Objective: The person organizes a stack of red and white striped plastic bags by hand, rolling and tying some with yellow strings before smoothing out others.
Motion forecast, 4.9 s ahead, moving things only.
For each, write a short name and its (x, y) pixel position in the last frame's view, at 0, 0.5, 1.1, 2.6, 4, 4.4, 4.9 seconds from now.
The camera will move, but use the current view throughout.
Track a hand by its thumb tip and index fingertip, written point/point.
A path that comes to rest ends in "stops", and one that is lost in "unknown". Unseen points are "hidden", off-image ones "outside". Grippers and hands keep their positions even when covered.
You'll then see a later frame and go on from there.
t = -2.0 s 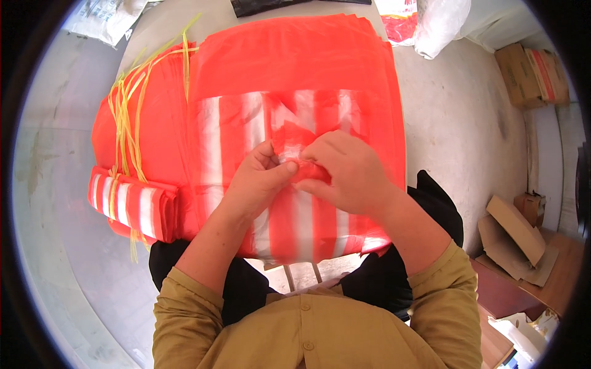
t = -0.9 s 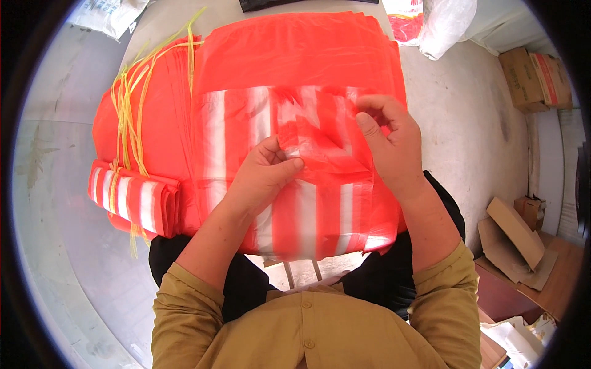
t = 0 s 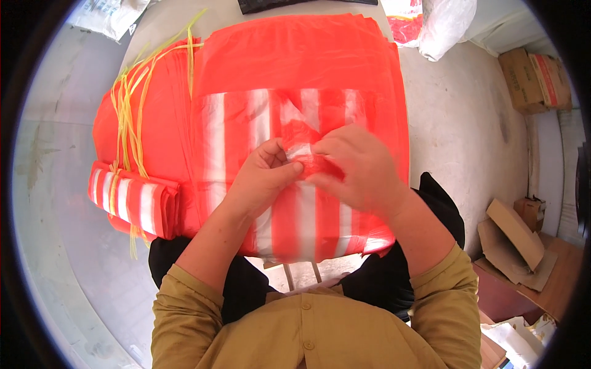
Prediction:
left hand: (296, 166)/(293, 149) (299, 163)/(301, 144) (297, 162)/(300, 136) (295, 159)/(298, 138) (296, 167)/(300, 147) (299, 162)/(301, 146) (300, 163)/(304, 143)
right hand: (320, 162)/(322, 145) (309, 170)/(314, 155) (318, 161)/(314, 154) (329, 144)/(331, 147) (313, 163)/(320, 153) (314, 162)/(320, 160) (326, 153)/(326, 148)

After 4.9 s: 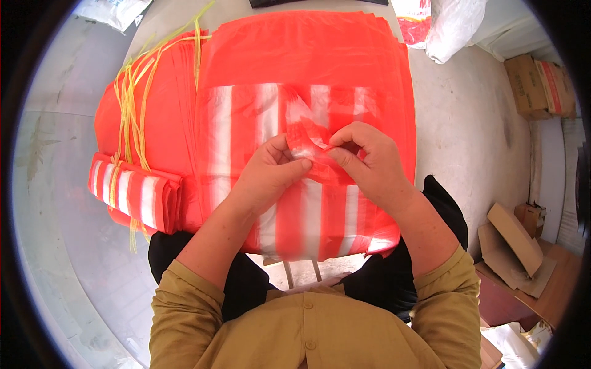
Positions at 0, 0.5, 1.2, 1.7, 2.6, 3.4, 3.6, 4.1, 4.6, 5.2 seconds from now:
left hand: (308, 159)/(312, 140) (308, 161)/(313, 140) (308, 160)/(309, 144) (306, 163)/(310, 142) (307, 157)/(309, 145) (303, 152)/(301, 149) stops
right hand: (335, 151)/(334, 145) (363, 127)/(364, 126) (332, 154)/(334, 149) (319, 171)/(324, 158) (347, 144)/(352, 130) (375, 118)/(377, 109) (321, 169)/(327, 152) (323, 160)/(325, 154) (340, 151)/(347, 145) (325, 159)/(328, 155)

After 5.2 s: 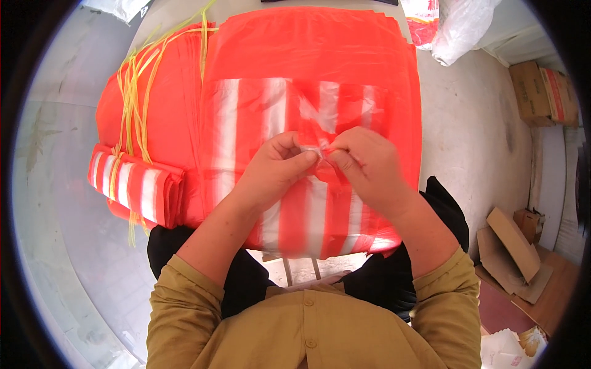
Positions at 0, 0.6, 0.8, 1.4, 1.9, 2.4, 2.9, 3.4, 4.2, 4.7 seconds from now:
right hand: (332, 157)/(335, 152) (324, 162)/(330, 155) (334, 151)/(338, 149) (321, 174)/(327, 155) (326, 173)/(326, 149) (333, 162)/(340, 156) (330, 165)/(343, 163) (331, 172)/(335, 157) (327, 169)/(332, 162) (353, 143)/(358, 142)

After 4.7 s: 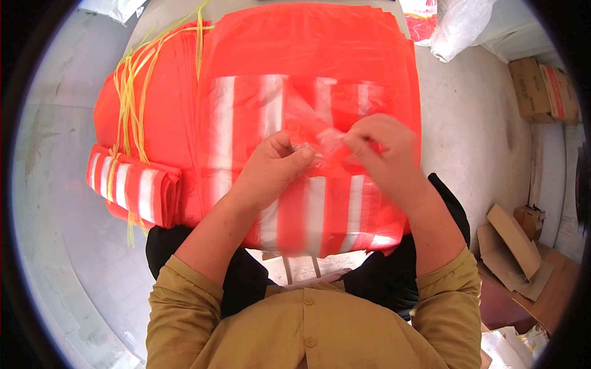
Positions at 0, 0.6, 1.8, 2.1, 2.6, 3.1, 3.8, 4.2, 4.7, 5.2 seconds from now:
left hand: (309, 148)/(310, 147) (294, 133)/(320, 134) (347, 208)/(354, 163) (298, 183)/(312, 138) (277, 160)/(283, 118) (277, 161)/(283, 118) unknown
right hand: (351, 140)/(356, 138) (359, 129)/(359, 116) (335, 143)/(331, 101) (339, 138)/(336, 98) (382, 122)/(395, 89) (375, 117)/(393, 81) (364, 126)/(379, 82) (362, 118)/(390, 70) (352, 146)/(347, 108) (376, 107)/(374, 107)

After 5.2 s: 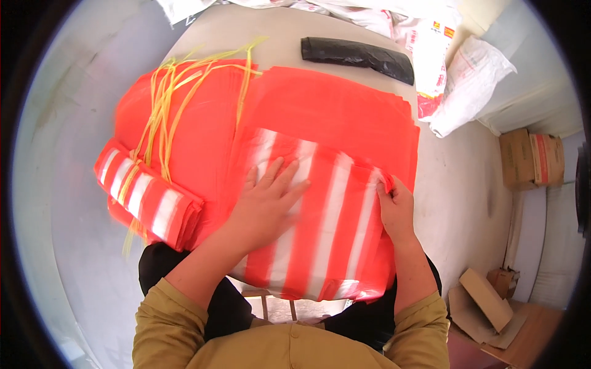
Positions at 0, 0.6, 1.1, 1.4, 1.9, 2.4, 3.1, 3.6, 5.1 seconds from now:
stack of red and white striped plastic bags: (309, 214) (315, 197) (322, 185) (317, 187) (310, 192) (305, 189) (322, 188) (326, 184) (319, 186)
left hand: (295, 217)/(305, 181) (287, 217)/(293, 179) (285, 212)/(289, 173) (284, 210)/(286, 170) (256, 192)/(249, 161) (260, 186)/(257, 161) (263, 194)/(252, 164) (264, 197)/(252, 162) (251, 203)/(251, 168)
right hand: (379, 183)/(377, 182) (388, 149)/(388, 148) (395, 127)/(398, 116) (327, 180)/(326, 151) (299, 203)/(289, 177) (257, 149)/(244, 141) (308, 129)/(302, 110) (397, 134)/(417, 121) (390, 126)/(388, 127)

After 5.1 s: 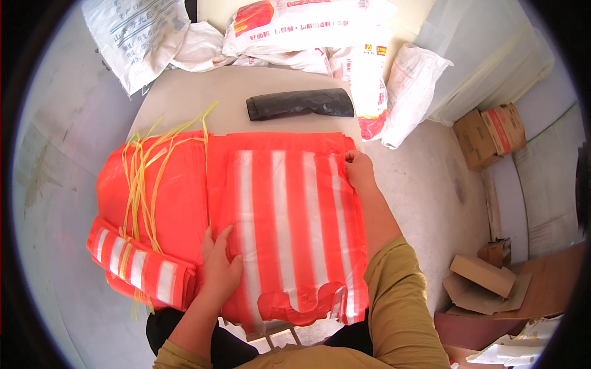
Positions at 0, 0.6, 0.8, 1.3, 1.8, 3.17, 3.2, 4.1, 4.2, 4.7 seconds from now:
stack of red and white striped plastic bags: (290, 231) (294, 230) (295, 230) (296, 230) (295, 231) (289, 232) (290, 232) (298, 226) stops
stack of plain red plastic bags: (283, 142) (283, 142) (283, 142) (283, 142) (283, 142) (283, 142) (285, 138) (293, 140) stops
right hand: (341, 160)/(341, 161) (349, 159)/(349, 157) (348, 158)/(350, 156) (340, 164)/(345, 156) (344, 166)/(350, 157) (345, 164)/(350, 151) (346, 163)/(353, 147) (353, 164)/(361, 143) (355, 163)/(362, 141) (363, 153)/(369, 140)

